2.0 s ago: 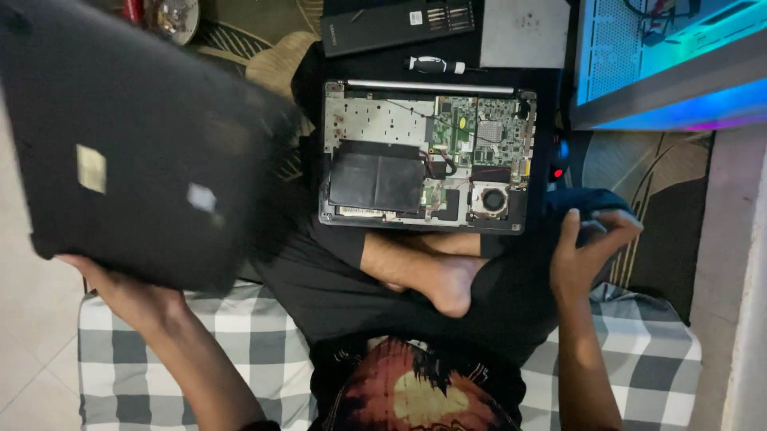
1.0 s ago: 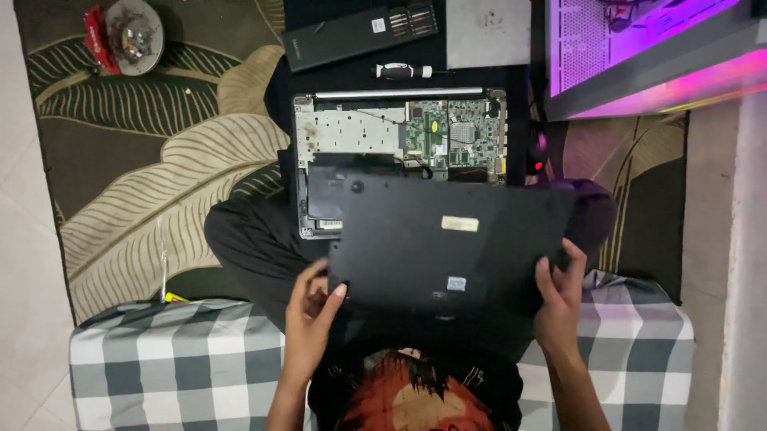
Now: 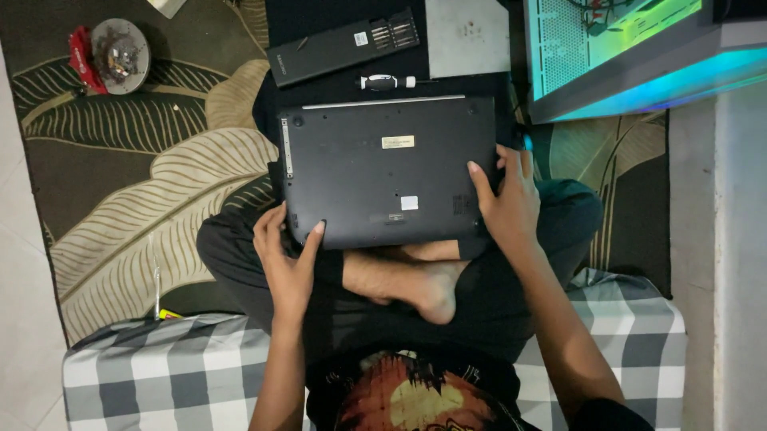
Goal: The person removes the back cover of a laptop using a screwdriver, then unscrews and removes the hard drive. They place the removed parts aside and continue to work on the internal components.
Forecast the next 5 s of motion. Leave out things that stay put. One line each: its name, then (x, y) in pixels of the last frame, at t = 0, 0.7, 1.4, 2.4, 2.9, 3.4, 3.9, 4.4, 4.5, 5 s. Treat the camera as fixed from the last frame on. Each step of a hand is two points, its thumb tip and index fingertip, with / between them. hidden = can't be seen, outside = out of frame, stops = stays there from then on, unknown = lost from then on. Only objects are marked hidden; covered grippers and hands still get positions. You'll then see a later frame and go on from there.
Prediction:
black laptop back cover: (389, 175) (389, 169) (392, 226) (393, 232) (398, 247) (399, 252) (405, 229) (412, 228) (411, 225) (405, 210)
laptop body: (389, 172) (389, 168) (392, 225) (392, 232) (396, 246) (398, 251) (403, 228) (410, 228) (410, 225) (405, 209)
left hand: (318, 226)/(285, 205) (300, 238)/(287, 219) (303, 280)/(320, 267) (302, 276)/(292, 267) (304, 288)/(291, 276) (295, 283)/(291, 267) (304, 243)/(299, 238) (316, 237)/(317, 236) (311, 237)/(318, 236) (286, 251)/(294, 258)
right hand: (474, 165)/(497, 148) (481, 201)/(497, 184) (495, 258)/(480, 253) (497, 240)/(487, 229) (502, 216)/(487, 220) (505, 186)/(496, 207) (523, 217)/(499, 194) (501, 299)/(473, 277) (452, 313)/(433, 297) (423, 276)/(411, 279)

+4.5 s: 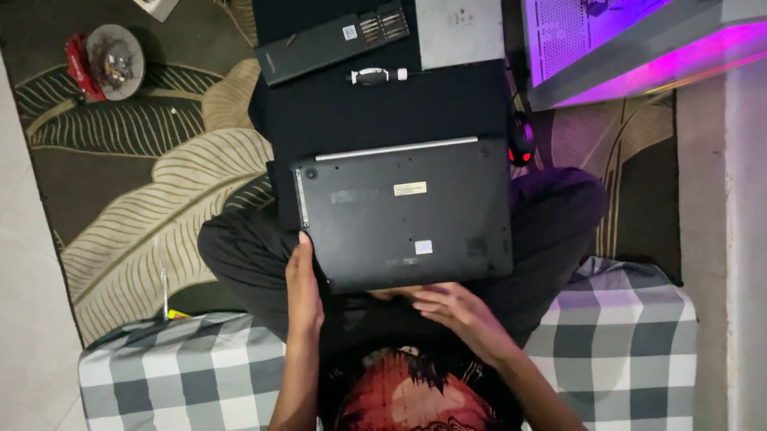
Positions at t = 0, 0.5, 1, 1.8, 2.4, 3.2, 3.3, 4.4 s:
black laptop back cover: (405, 215) (400, 201) (382, 164) (376, 147) (376, 144) (386, 157) stops
laptop body: (405, 215) (401, 200) (387, 165) (389, 157) stops
black and white screwdriver: (379, 75) (379, 75) (379, 75) (379, 75) (379, 75) (379, 75) (376, 68) (540, 55)
left hand: (304, 230)/(313, 229) (281, 245)/(290, 252) (347, 146)/(329, 101) (360, 130)/(339, 91) (361, 127)/(338, 90) (358, 134)/(342, 91) (358, 134)/(342, 93) (367, 133)/(349, 92)
right hand: (448, 301)/(429, 287) (419, 266)/(408, 269) (400, 264)/(389, 264) (441, 101)/(442, 67) (437, 78)/(431, 72) (396, 69)/(384, 50) (391, 72)/(376, 59) (511, 64)/(580, 32)

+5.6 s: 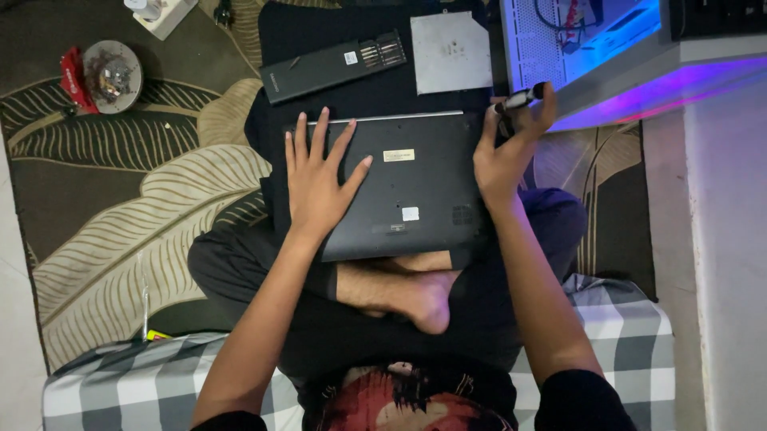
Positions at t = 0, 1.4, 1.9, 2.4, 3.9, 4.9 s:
black and white screwdriver: (519, 101) (407, 106) (404, 111) (418, 111) (408, 210) (517, 185)
left hand: (368, 159)/(353, 122) (370, 161)/(368, 132) stops
right hand: (490, 110)/(543, 90) (392, 119)/(415, 83) (400, 123)/(412, 89) (403, 122)/(439, 90) (394, 208)/(407, 207) (491, 197)/(548, 178)

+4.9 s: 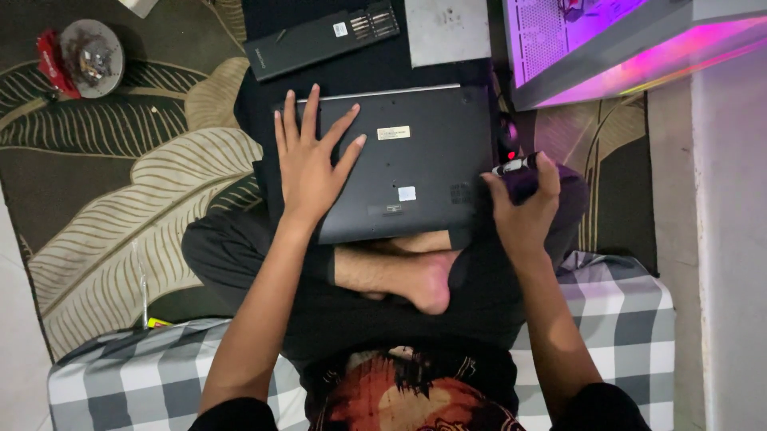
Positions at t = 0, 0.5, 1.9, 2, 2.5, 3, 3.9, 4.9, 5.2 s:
black and white screwdriver: (513, 165) (511, 165) (517, 216) (512, 217) (517, 209) (470, 215) (469, 220) (396, 217) (380, 222)
right hand: (487, 178)/(545, 157) (493, 178)/(543, 156) (498, 219)/(542, 208) (487, 223)/(541, 207) (490, 221)/(540, 201) (459, 226)/(488, 211) (448, 219)/(493, 220) (388, 223)/(386, 215) (373, 232)/(386, 219)

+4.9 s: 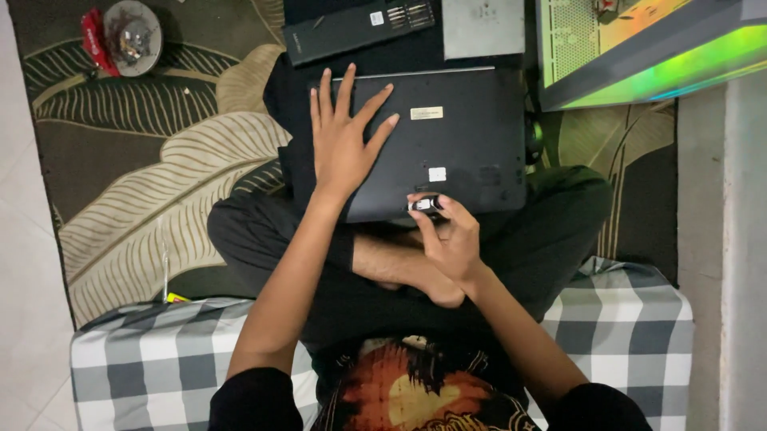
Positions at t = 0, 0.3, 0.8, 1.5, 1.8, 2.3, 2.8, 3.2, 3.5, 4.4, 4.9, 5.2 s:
black and white screwdriver: (423, 205) (409, 207) (407, 208) (405, 213) (348, 205) (321, 215) (321, 213) (347, 160) (325, 136) (303, 154) (304, 155) (340, 101)
left hand: (394, 118)/(391, 86) (393, 117)/(390, 86) (388, 117)/(385, 86) (321, 185)/(339, 101) (320, 181)/(341, 101) (318, 184)/(340, 105) (318, 183)/(340, 104) (318, 184)/(339, 105) (323, 187)/(336, 112) (320, 194)/(330, 115) (321, 191)/(329, 114) (323, 197)/(329, 118)
right hand: (415, 210)/(414, 201) (399, 218)/(417, 203) (395, 221)/(409, 207) (396, 222)/(424, 217) (342, 218)/(352, 205) (324, 219)/(320, 212) (330, 219)/(322, 209) (335, 181)/(352, 151) (323, 152)/(329, 113) (307, 165)/(299, 149) (306, 174)/(297, 146) (331, 123)/(355, 80)

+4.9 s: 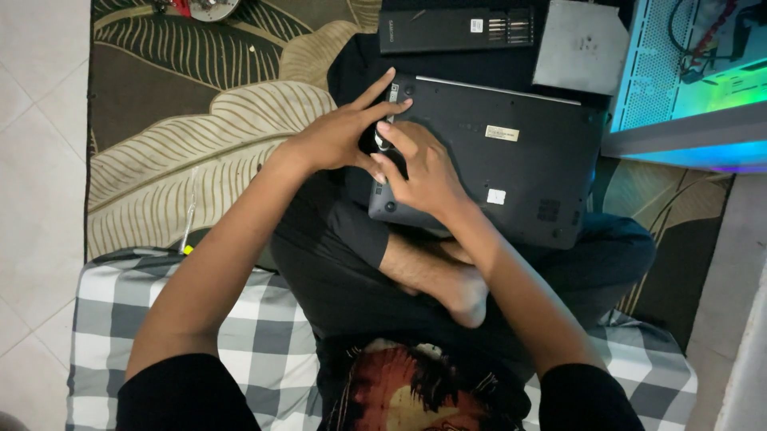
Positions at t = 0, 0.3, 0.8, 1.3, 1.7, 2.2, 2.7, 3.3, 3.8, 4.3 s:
black and white screwdriver: (382, 139) (435, 94) (403, 62) (407, 57) (421, 42) (416, 47) (409, 49) (476, 55) (443, 70) (445, 66)
right hand: (376, 158)/(382, 128) (416, 113)/(462, 76) (392, 76)/(411, 38) (398, 74)/(420, 36) (405, 63)/(442, 14) (397, 70)/(433, 17) (385, 76)/(422, 23) (455, 71)/(509, 30) (422, 83)/(457, 46) (433, 80)/(455, 45)

